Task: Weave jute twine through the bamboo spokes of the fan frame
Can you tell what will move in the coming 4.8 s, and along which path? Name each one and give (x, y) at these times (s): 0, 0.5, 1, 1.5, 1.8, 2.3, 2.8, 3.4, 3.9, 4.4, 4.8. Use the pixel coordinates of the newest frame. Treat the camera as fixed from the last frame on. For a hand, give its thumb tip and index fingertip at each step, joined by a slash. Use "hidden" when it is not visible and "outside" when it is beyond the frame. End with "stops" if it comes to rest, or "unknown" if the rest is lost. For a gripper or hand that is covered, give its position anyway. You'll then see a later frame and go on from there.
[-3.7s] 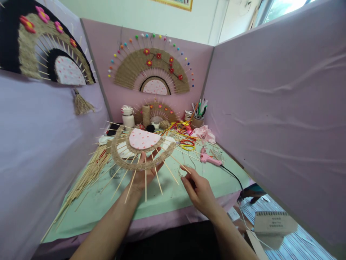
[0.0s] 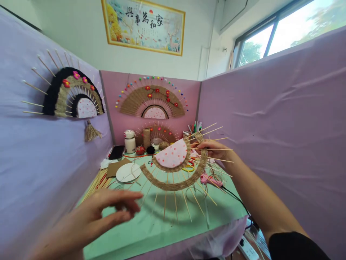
bamboo and jute fan frame with pink center: (176, 165) (158, 187) (154, 188) (152, 188) (150, 193) (145, 194) (144, 188) (144, 187) (147, 178) (139, 171) (154, 182)
strand of jute twine: (198, 182) (190, 184) (188, 183) (180, 177) (178, 179) (175, 179) (175, 177) (173, 161) (173, 173) (181, 159) (166, 168)
left hand: (128, 212)/(139, 196) (171, 142)/(174, 139) (164, 143)/(163, 139) (150, 142)/(155, 138) (152, 147)/(158, 146) (149, 146)/(156, 143) (142, 142)/(150, 138) (139, 140)/(147, 136) (128, 135)/(134, 129) (114, 135)/(118, 127) (138, 138)/(145, 132)
right hand: (197, 148)/(192, 147) (174, 157)/(168, 158) (180, 148)/(174, 151) (171, 147)/(170, 148) (167, 152)/(166, 153) (165, 157)/(164, 157) (171, 154)/(170, 155) (176, 142)/(176, 144) (168, 168)/(168, 169) (191, 154)/(193, 151) (165, 149)/(162, 143)

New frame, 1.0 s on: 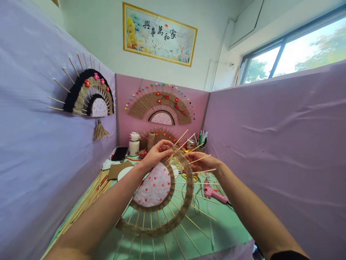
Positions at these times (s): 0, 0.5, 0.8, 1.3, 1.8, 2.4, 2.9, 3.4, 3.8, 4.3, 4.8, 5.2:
bamboo and jute fan frame with pink center: (161, 196) (158, 196) (155, 201) (150, 201) (149, 195) (149, 194) (152, 185) (145, 176) (160, 189) (167, 206) (162, 200) (158, 202)
strand of jute twine: (197, 195) (188, 188) (185, 189) (182, 189) (181, 187) (181, 170) (180, 182) (186, 168) (173, 176) (180, 175) (183, 171) (188, 170)
left hand: (175, 150)/(173, 146) (160, 147)/(164, 144) (160, 153)/(166, 152) (158, 151)/(164, 149) (151, 146)/(159, 143) (148, 144)/(156, 140) (138, 138)/(144, 133) (124, 136)/(129, 129) (147, 141)/(154, 137) (154, 168)/(161, 164) (157, 176)/(159, 172) (156, 178)/(159, 172)
right hand: (190, 156)/(183, 159) (180, 154)/(179, 155) (176, 159)/(174, 160) (173, 164)/(171, 164) (179, 162)/(177, 162) (186, 150)/(185, 151) (175, 176)/(174, 177) (198, 164)/(199, 161) (175, 157)/(171, 150) (179, 176)/(177, 171) (184, 168)/(184, 168) (197, 169)/(195, 170)

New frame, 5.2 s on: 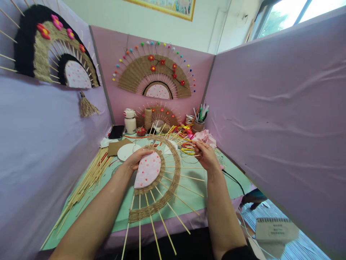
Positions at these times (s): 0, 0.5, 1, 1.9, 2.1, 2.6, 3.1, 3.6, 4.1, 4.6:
bamboo and jute fan frame with pink center: (158, 174) (158, 170) (158, 167) (159, 166) (159, 166) (159, 166) (159, 166) (159, 165) (157, 163) (157, 159)
strand of jute twine: (187, 144) (189, 144) (182, 158) (183, 155) (183, 155) (185, 154) (187, 153) (193, 149) (190, 146) (183, 158)
left hand: (154, 153)/(157, 147) (152, 150)/(154, 147) (151, 148)/(152, 147) (150, 148)/(151, 147) (150, 148)/(151, 147) (150, 148)/(151, 148) (150, 148)/(150, 147) (150, 148)/(151, 148) (148, 146)/(149, 146) (145, 144)/(147, 143)
right hand: (196, 143)/(194, 143) (197, 145)/(193, 145) (183, 156)/(179, 154) (184, 154)/(180, 152) (184, 154)/(181, 152) (188, 152)/(185, 150) (189, 152)/(186, 151) (201, 150)/(201, 152) (204, 146)/(196, 148) (192, 146)/(182, 153)

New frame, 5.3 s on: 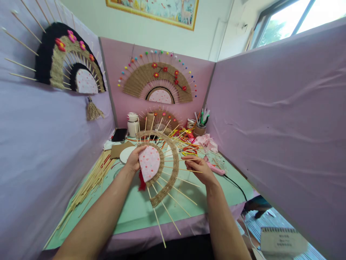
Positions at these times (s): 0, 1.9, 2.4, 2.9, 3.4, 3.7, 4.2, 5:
bamboo and jute fan frame with pink center: (158, 162) (156, 153) (159, 154) (158, 148) (150, 143) stops
strand of jute twine: (185, 163) (177, 172) (175, 174) (181, 174) (186, 168) (190, 166) (188, 165) (180, 173)
left hand: (147, 147)/(149, 146) (144, 146)/(145, 143) (149, 150)/(151, 146) (153, 152)/(154, 149) (146, 147)/(147, 143) stops
right hand: (186, 161)/(182, 159) (175, 163)/(169, 163) (174, 163)/(169, 160) (179, 161)/(175, 157) (190, 157)/(187, 155) (197, 154)/(194, 154) (195, 155)/(190, 152) (182, 164)/(177, 159)

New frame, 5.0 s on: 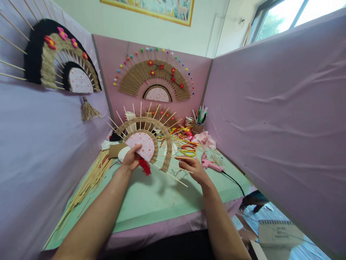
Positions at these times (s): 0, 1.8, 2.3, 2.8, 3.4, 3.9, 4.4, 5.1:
bamboo and jute fan frame with pink center: (146, 139) (131, 133) (124, 135) (117, 137) (108, 141) (115, 139) (115, 138) (110, 137)
strand of jute twine: (178, 170) (179, 158) (182, 157) (182, 152) (182, 161) (175, 180) (154, 177) (175, 161)
left hand: (142, 145)/(142, 140) (126, 139)/(127, 134) unknown
right hand: (179, 162)/(174, 158) (185, 166)/(184, 161) (193, 163)/(191, 160) (207, 152)/(205, 154) (231, 155)/(232, 156) (207, 160)/(202, 153) (154, 186)/(152, 168) (189, 166)/(189, 167)

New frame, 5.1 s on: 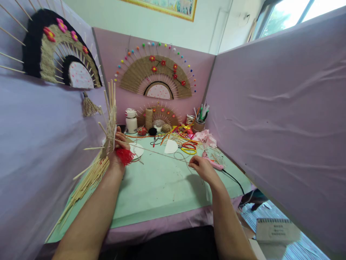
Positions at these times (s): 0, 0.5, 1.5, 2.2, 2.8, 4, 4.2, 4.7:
bamboo and jute fan frame with pink center: (110, 134) (138, 131) (144, 133) (135, 130) (137, 132) (148, 137) (144, 135) (141, 133)
strand of jute twine: (176, 159) (179, 168) (178, 179) (181, 172) (180, 169) stops
left hand: (116, 136)/(115, 127) (133, 138)/(137, 134) (142, 140)/(143, 137) (135, 137)/(134, 134) (138, 139)/(137, 136) (149, 149)/(150, 141) (148, 148)/(148, 142) (144, 147)/(145, 143)
right hand: (190, 164)/(190, 165) (182, 165)/(181, 153) (176, 155)/(173, 150) (179, 159)/(175, 155) (187, 161)/(184, 161) (180, 157)/(179, 162) (184, 156)/(184, 160) (187, 158)/(191, 162)

